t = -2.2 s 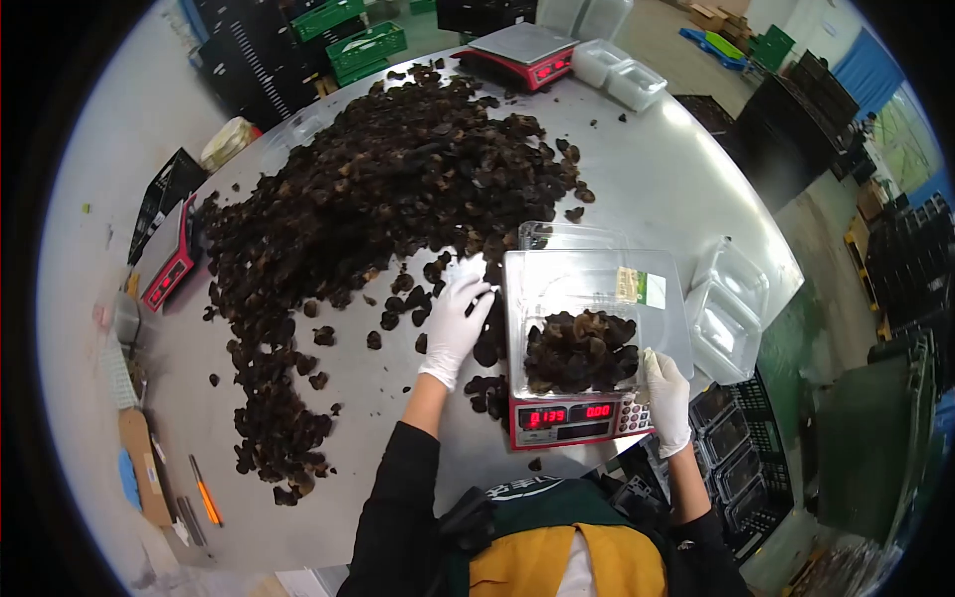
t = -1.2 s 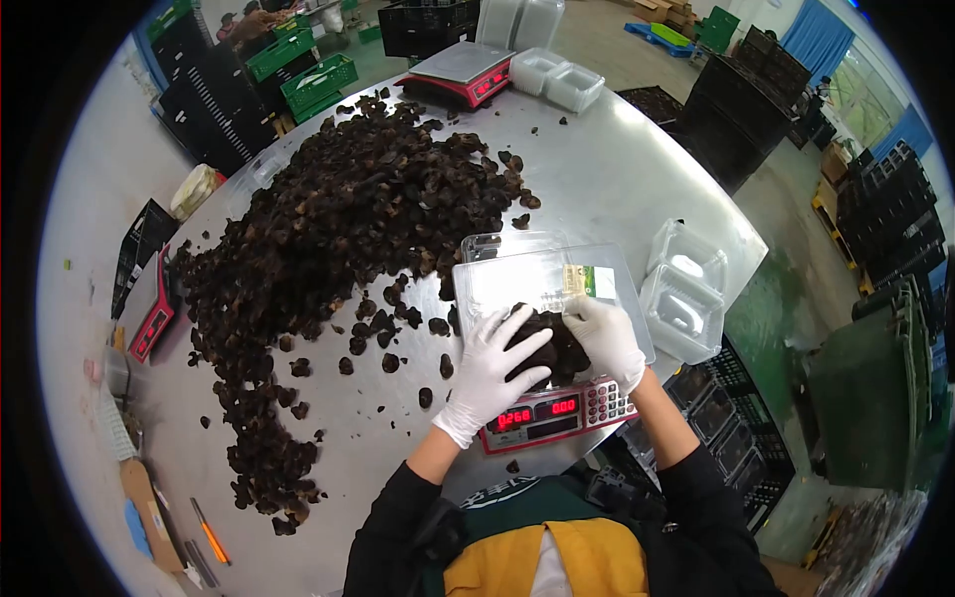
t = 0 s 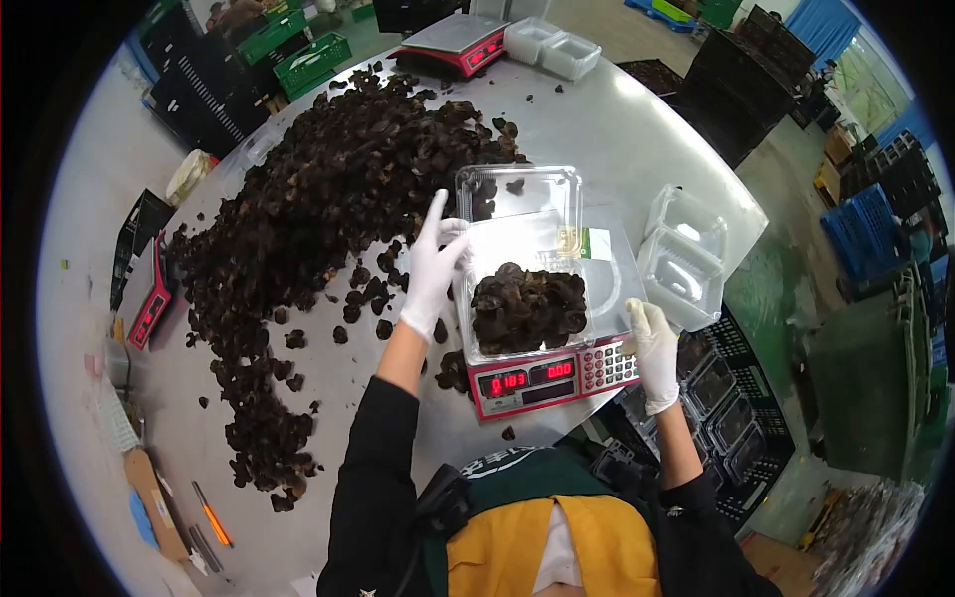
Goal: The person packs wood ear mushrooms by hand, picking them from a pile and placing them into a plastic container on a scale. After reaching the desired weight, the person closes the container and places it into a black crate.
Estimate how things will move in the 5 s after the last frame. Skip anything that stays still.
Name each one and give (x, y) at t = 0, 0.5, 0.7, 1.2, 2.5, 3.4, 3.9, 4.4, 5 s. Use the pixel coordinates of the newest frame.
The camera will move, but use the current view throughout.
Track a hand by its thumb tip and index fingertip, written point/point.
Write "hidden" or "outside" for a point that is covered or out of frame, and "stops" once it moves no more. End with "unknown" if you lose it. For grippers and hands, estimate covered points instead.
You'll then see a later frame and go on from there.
clear plastic clamshell container: (524, 284) (521, 312) (518, 314) (746, 427) hidden hidden hidden hidden hidden
left hand: (461, 227)/(453, 199) (475, 356)/(456, 312) (472, 357)/(459, 312) (527, 370)/(536, 348) (299, 187)/(289, 190) (421, 381)/(421, 356) (460, 344)/(452, 311) (360, 262)/(350, 233) (261, 404)/(253, 381)
right hand: (635, 305)/(628, 310) (580, 334)/(573, 330) (583, 333)/(582, 331) (762, 438)/(764, 439) (672, 285)/(683, 300) (676, 283)/(681, 295) (677, 283)/(683, 295) (678, 284)/(680, 288) (679, 308)/(688, 304)

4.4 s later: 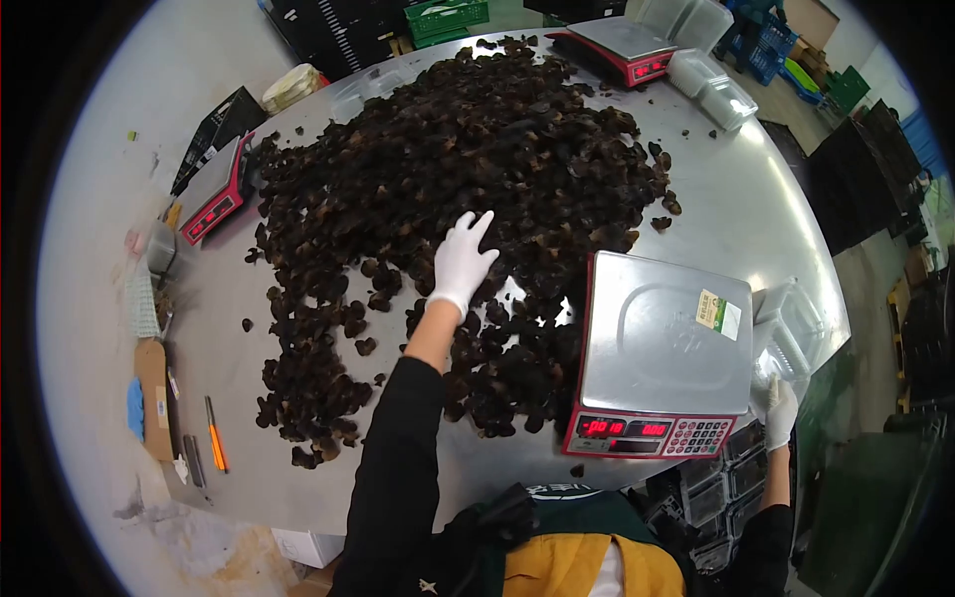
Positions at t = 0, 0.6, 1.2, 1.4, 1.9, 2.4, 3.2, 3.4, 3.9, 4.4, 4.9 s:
clear plastic clamshell container: (785, 343) (785, 341) (764, 353) (675, 342) (665, 333) (673, 329) (669, 333) (671, 335) (654, 329) (642, 329) (644, 330)
handful of wood ear mushrooms: hidden hidden hidden hidden hidden hidden hidden (465, 360) (589, 337) (645, 365) (645, 365)
left hand: (489, 248)/(488, 213) (321, 360)/(319, 333) (450, 357)/(455, 341) (349, 373)/(343, 347) (531, 401)/(531, 362) (551, 372)/(557, 344) (456, 348)/(452, 332) (476, 383)/(477, 359) (590, 361)/(602, 345) (567, 388)/(546, 380) (366, 382)/(350, 367)
right hand: (774, 379)/(772, 382) (766, 402)/(774, 400) (730, 405)/(731, 407) (664, 424)/(679, 409) (730, 386)/(739, 384) (723, 390)/(734, 386) (713, 384)/(715, 386) (711, 385)/(710, 387) (698, 383)/(695, 380) (705, 379)/(696, 381) (713, 386)/(702, 392)

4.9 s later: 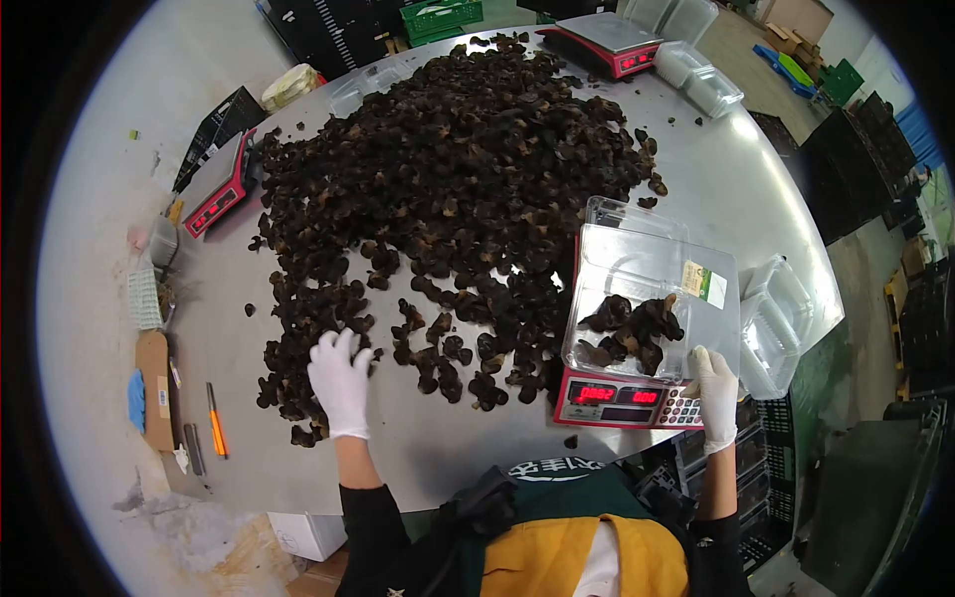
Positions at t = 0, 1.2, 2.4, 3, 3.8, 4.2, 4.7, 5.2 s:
left hand: (364, 350)/(349, 336) (463, 273)/(464, 257) (480, 314)/(488, 301) (487, 314)/(481, 308) (480, 284)/(484, 274) (304, 336)/(290, 311) (496, 382)/(492, 358) (605, 337)/(628, 311)
right hand: (700, 349)/(690, 358) (706, 353)/(698, 359) (693, 352)/(692, 348) (699, 351)/(693, 351) (704, 353)/(698, 357) (702, 352)/(696, 356) (694, 351)/(690, 355) (676, 349)/(677, 345)

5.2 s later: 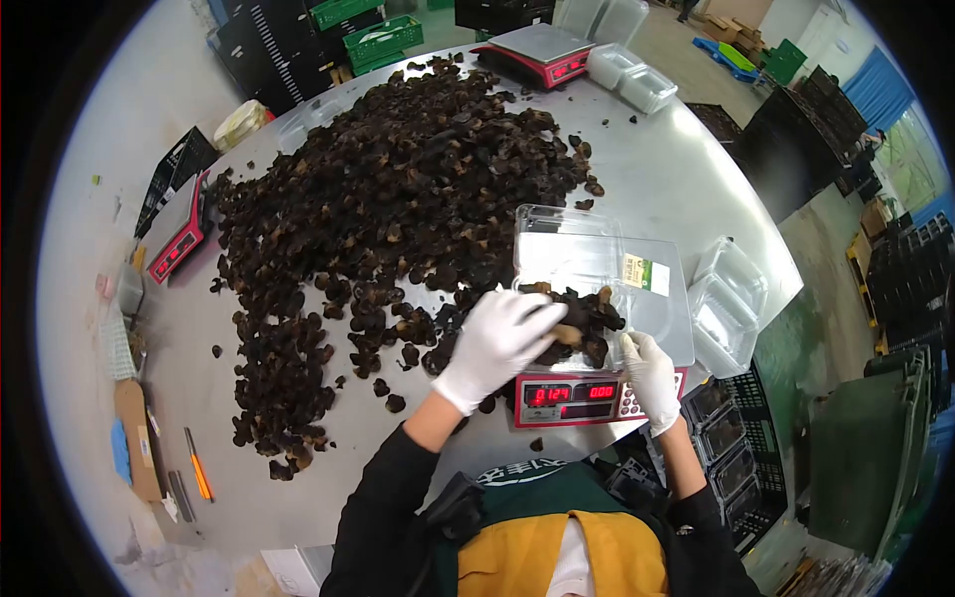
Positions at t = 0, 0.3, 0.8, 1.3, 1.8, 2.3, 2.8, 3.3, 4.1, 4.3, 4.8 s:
clear plastic clamshell container: (570, 296) (571, 296) (570, 298) (568, 300) (574, 322) (581, 347) (775, 534) (718, 537) hidden hidden hidden
left hand: (544, 336)/(560, 308) (591, 349)/(607, 312) (474, 435)/(475, 420) (491, 301)/(486, 279) (517, 335)/(522, 303) (539, 382)/(532, 340) (578, 393)/(583, 376) (565, 394)/(572, 385) (475, 340)/(481, 328) (465, 272)/(463, 250) (463, 347)/(462, 324)
right hand: (622, 340)/(625, 336) (634, 343)/(635, 338) (654, 353)/(652, 350) (631, 355)/(626, 357) (631, 356)/(621, 357) (640, 386)/(636, 386) (756, 536)/(756, 541) (704, 546)/(703, 548) (706, 348)/(715, 347) (716, 361)/(727, 358) (746, 343)/(751, 346)

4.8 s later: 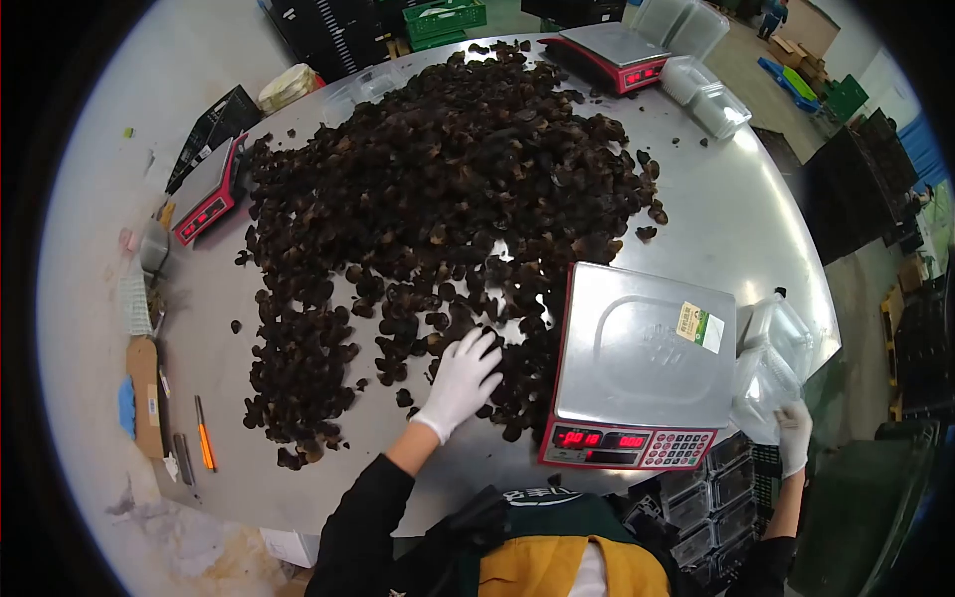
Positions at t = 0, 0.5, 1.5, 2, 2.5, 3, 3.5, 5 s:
clear plastic clamshell container: (773, 366) (692, 357) (674, 351) (639, 350) (636, 345) (632, 350) (627, 353) (627, 356)
handful of wood ear mushrooms: hidden hidden (490, 370) (645, 380) (631, 389) (631, 389) (631, 389) hidden
left hand: (498, 374)/(501, 351) (510, 354)/(497, 317) (501, 384)/(504, 372) (632, 430)/(661, 399) (459, 344)/(452, 338) (407, 335)/(394, 301) (422, 354)/(415, 346) (534, 359)/(538, 336)
right hand: (780, 410)/(784, 415) (670, 428)/(674, 415) (705, 401)/(706, 395) (675, 386)/(669, 383) (688, 384)/(678, 387) (693, 386)/(685, 389) (680, 395)/(679, 393) (687, 388)/(686, 369)

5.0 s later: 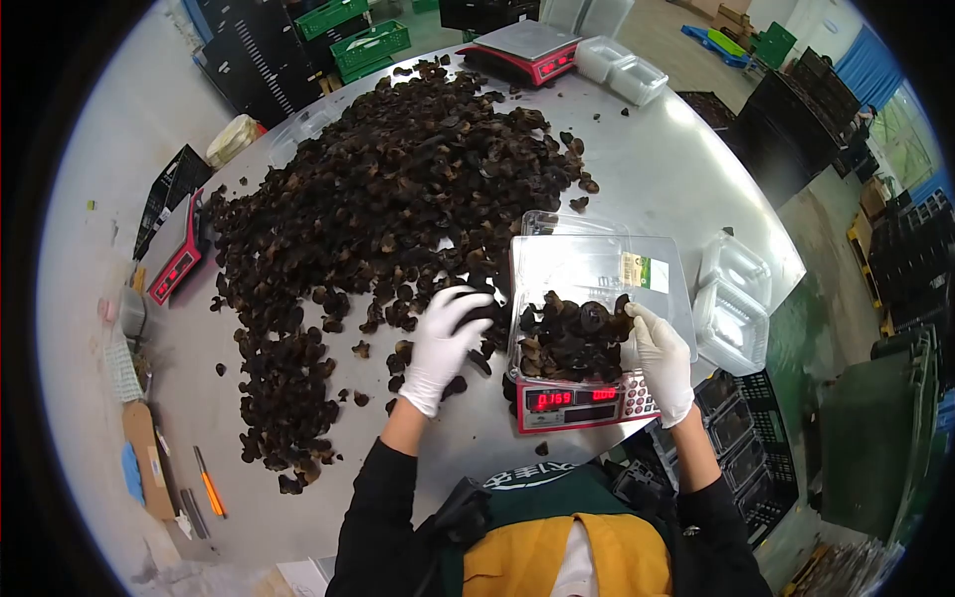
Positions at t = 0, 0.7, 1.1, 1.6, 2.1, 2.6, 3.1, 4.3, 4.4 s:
clear plastic clamshell container: (575, 309) (575, 312) (575, 312) (574, 311) (586, 327) (571, 330) (733, 445) hidden hidden
clear plastic clamshell container: (731, 306) (731, 306) (731, 306) (731, 306) (731, 306) (731, 306) (731, 306) (736, 303) (761, 278)
left hand: (485, 326)/(484, 304) (483, 390)/(487, 363) (467, 343)/(471, 338) (515, 276)/(512, 249) (534, 352)/(529, 331) (540, 383)/(532, 357) (622, 446)/(630, 424) (451, 391)/(434, 362) (447, 383)/(435, 363)
right hand: (636, 323)/(631, 307) (671, 344)/(665, 333) (652, 354)/(649, 339) (635, 364)/(635, 369) (652, 355)/(630, 368) (639, 360)/(637, 366) (774, 448)/(772, 451) (749, 336)/(758, 344) (758, 320)/(763, 333)

